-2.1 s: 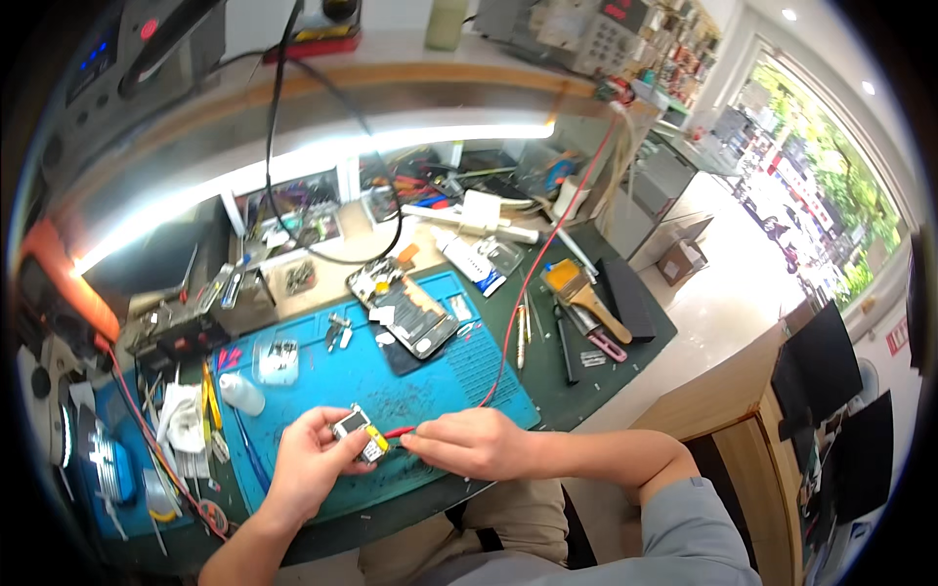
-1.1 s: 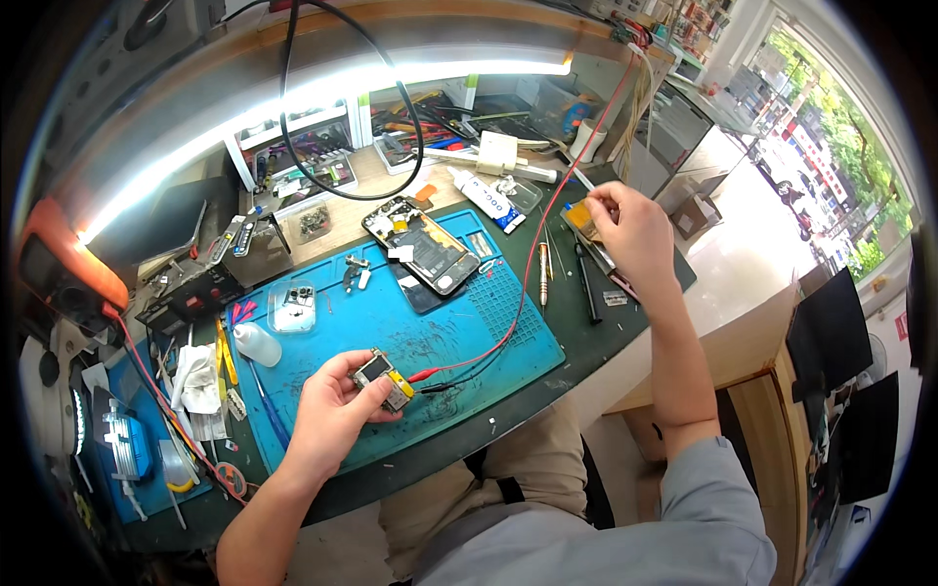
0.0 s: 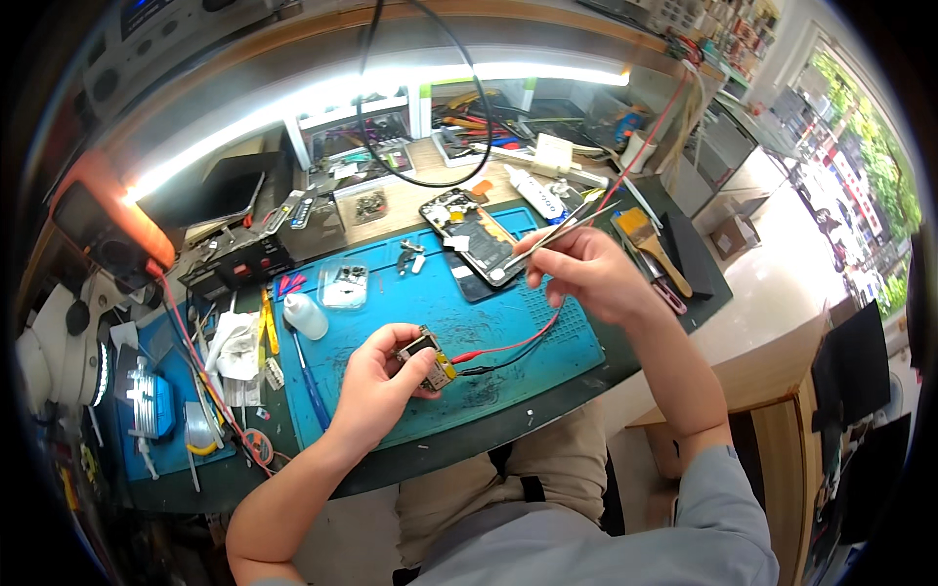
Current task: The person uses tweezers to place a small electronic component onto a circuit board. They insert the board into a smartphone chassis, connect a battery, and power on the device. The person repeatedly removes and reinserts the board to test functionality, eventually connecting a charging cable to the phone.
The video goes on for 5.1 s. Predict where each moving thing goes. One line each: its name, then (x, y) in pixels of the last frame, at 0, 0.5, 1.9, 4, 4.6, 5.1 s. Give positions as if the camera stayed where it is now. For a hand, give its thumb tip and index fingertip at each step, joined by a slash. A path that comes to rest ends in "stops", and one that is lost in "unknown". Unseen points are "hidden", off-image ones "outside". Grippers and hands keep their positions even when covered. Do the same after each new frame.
small phone circuit board: (427, 360) (430, 365) (424, 377) (423, 379) (423, 380) (425, 372)
metal tweezers: (560, 234) (479, 274) (462, 286) hidden (465, 284) (470, 281)
left hand: (432, 351)/(430, 337) (424, 340)/(430, 336) (413, 342)/(418, 348) stops
right hand: (537, 260)/(516, 251) (446, 302)/(438, 303) (431, 323)/(419, 322) unknown

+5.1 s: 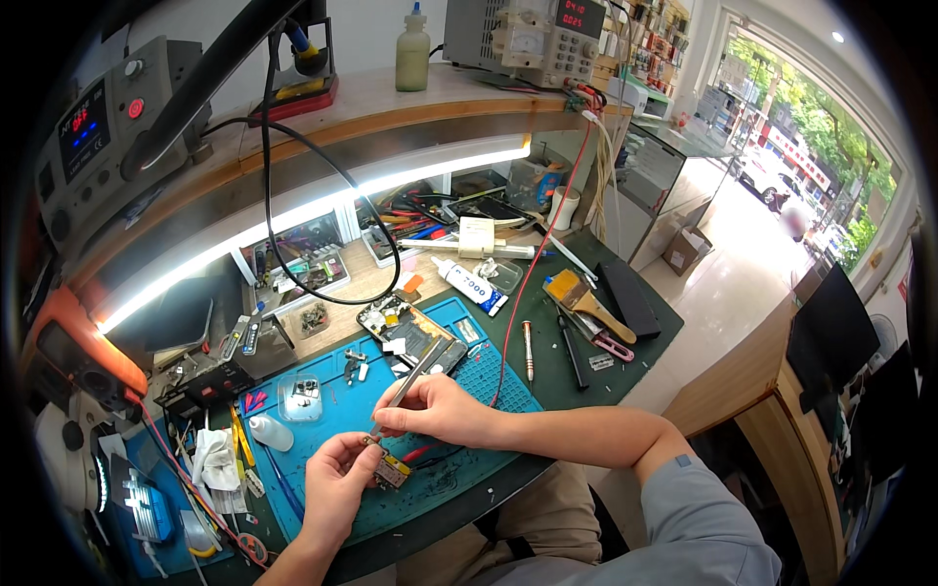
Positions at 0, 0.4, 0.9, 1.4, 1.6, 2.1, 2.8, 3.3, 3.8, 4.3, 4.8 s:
metal tweezers: (409, 382) (409, 382) (409, 381) (410, 382) (414, 379) (568, 327) (551, 361) stops
red and black alligator clip power leads: (418, 453) (418, 453) (418, 453) (418, 453) (418, 453) (418, 453) (415, 451) (410, 454) (416, 458) (426, 463) (475, 420)
right hand: (382, 419)/(376, 420) (381, 417)/(375, 420) (381, 414)/(376, 420) (381, 414)/(376, 419) (387, 407)/(380, 413) (560, 358)/(565, 326) (438, 468)/(430, 453) (446, 464)/(431, 452) (440, 459)/(424, 444) (444, 465)/(435, 456) (493, 435)/(487, 419)

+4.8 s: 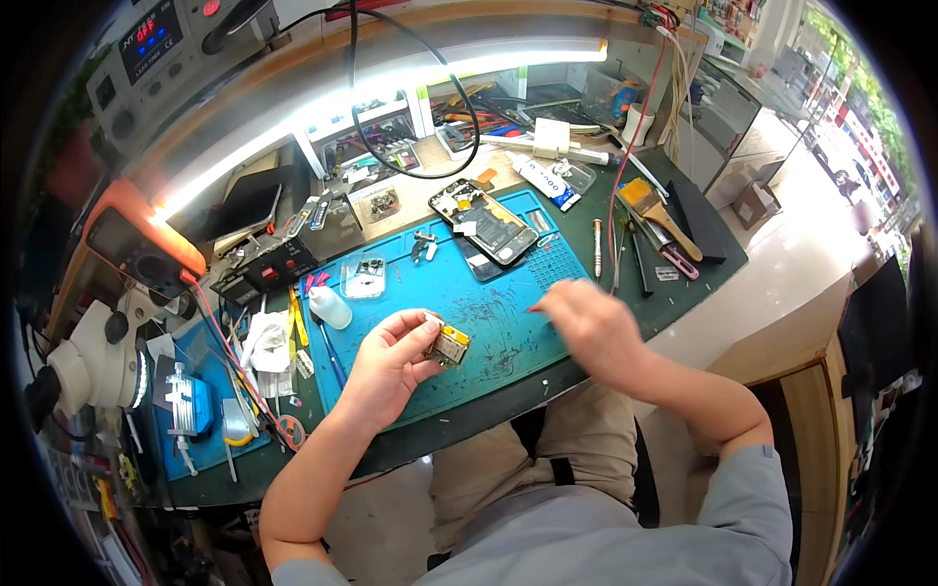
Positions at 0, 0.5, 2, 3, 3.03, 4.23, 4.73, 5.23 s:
small phone circuit board: (447, 343) (447, 326) (482, 343) (482, 343) (482, 343) (482, 343) (480, 342) (489, 282)
red and black alligator clip power leads: (538, 309) (561, 286) stops
open smartphone chassis with battery: (484, 221) (484, 221) (486, 225) (468, 202) (466, 201) (517, 225) (381, 303) (399, 310)
black phone back cover: hidden hidden hidden hidden hidden (469, 236) (472, 210) (472, 210)
left hand: (431, 324)/(438, 318) (425, 319)/(428, 306) (416, 326)/(413, 287) (412, 323)/(403, 281) (412, 322)/(403, 281) (466, 217)/(475, 227) (309, 276)/(381, 264) (350, 285)/(408, 282)
right hand: (554, 327)/(550, 309) (475, 314)/(469, 294) (465, 214)/(470, 194) (481, 241)/(494, 173) (484, 241)/(495, 171) (506, 273)/(538, 203) (492, 346)/(490, 316) (505, 269)/(494, 268)

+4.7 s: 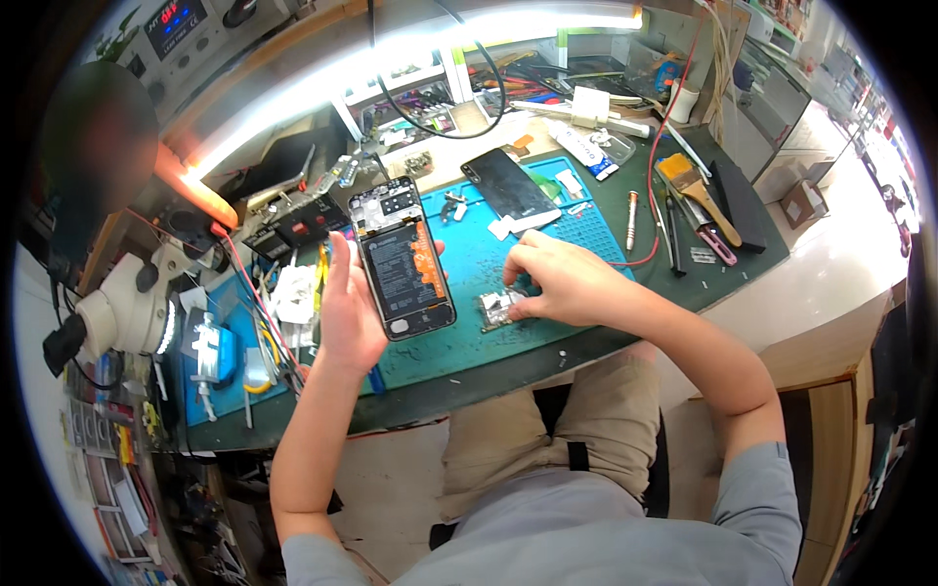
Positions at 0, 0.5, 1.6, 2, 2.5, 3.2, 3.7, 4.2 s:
small phone circuit board: (503, 306) (512, 243) (433, 217) (430, 218) (434, 222) (424, 230) (421, 229) (417, 225)
open smartphone chassis with battery: (402, 258) (422, 269) (431, 274) (431, 276) (432, 271) (427, 271) stops
left hand: (333, 229)/(408, 222) (375, 241)/(435, 241) (415, 269)/(427, 245) (413, 271)/(425, 246) (412, 272)/(424, 245) (411, 240)/(409, 224) stops
right hand: (516, 312)/(517, 281) (531, 232)/(521, 231) (454, 222)/(453, 206) (453, 227)/(456, 204) (447, 228)/(439, 203) (438, 237)/(428, 212) (439, 239)/(430, 208) (450, 236)/(458, 213)

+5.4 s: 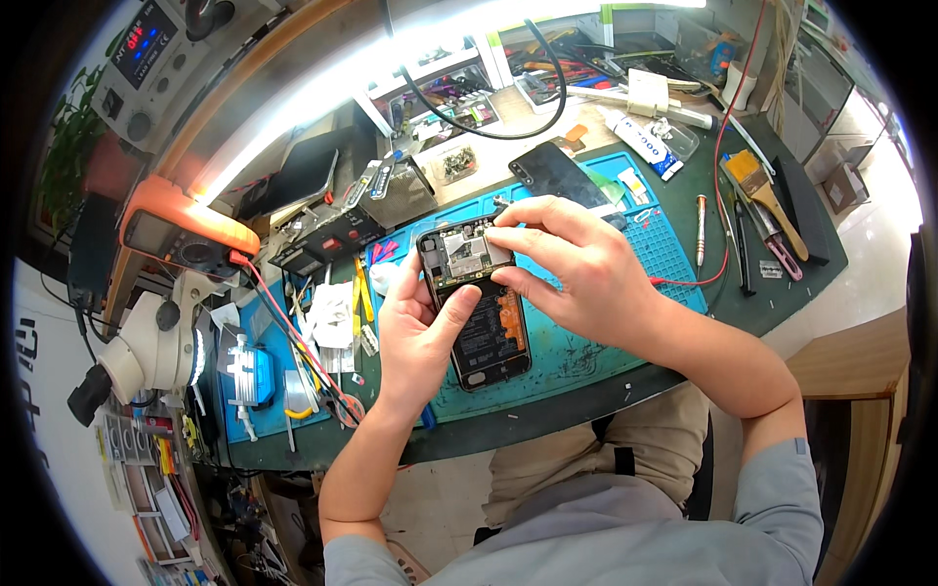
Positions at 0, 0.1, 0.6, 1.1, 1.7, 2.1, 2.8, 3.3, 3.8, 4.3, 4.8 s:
left hand: (471, 285)/(447, 235) (474, 287)/(449, 235) (460, 281)/(449, 236) (460, 285)/(446, 236) (455, 290)/(441, 237) (441, 288)/(436, 240) (453, 291)/(441, 239) (448, 283)/(442, 241) (446, 285)/(446, 246) (449, 287)/(446, 247) (455, 295)/(445, 246)
right hand: (508, 275)/(503, 238) (509, 276)/(503, 239) (508, 276)/(503, 242) (513, 273)/(505, 239) (521, 266)/(503, 239) (523, 265)/(499, 238) (509, 266)/(499, 240) (512, 265)/(504, 243) (516, 282)/(503, 268) (521, 277)/(496, 266) (505, 271)/(485, 246)

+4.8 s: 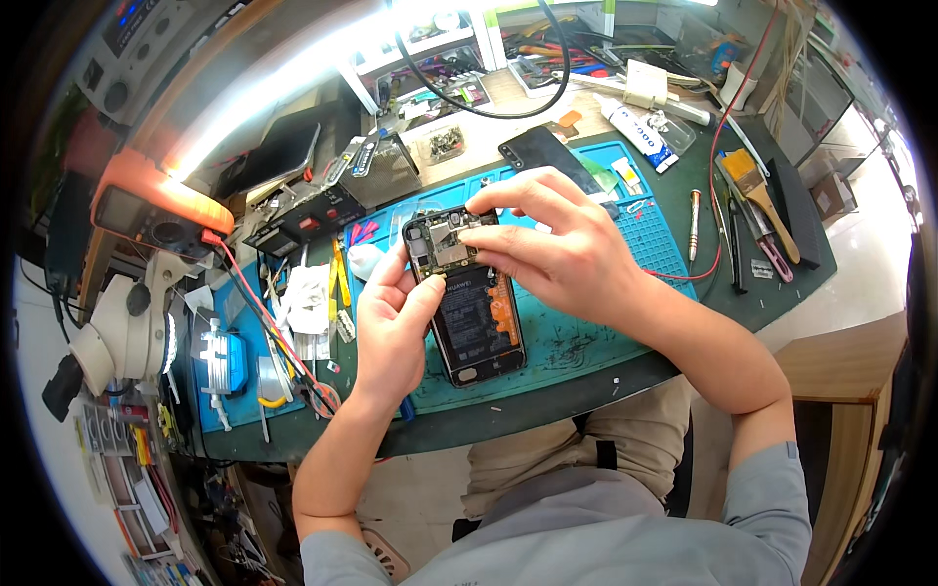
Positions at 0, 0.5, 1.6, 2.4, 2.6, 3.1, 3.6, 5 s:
small phone circuit board: (447, 240) (446, 248) (439, 245) (455, 250) (457, 253) (441, 261) stops
open smartphone chassis with battery: (465, 296) (469, 301) (466, 301) (468, 302) (471, 306) (461, 316) stops
left hand: (438, 279)/(428, 228) (441, 283)/(430, 229) (440, 274)/(435, 230) (440, 277)/(436, 238) (448, 275)/(444, 240) (445, 273)/(435, 247) stops
right hand: (492, 257)/(473, 229) (481, 276)/(463, 233) (486, 271)/(462, 239) (481, 249)/(476, 237) (483, 254)/(479, 243) (486, 276)/(492, 263) (487, 275)/(504, 268) (475, 285)/(453, 250)

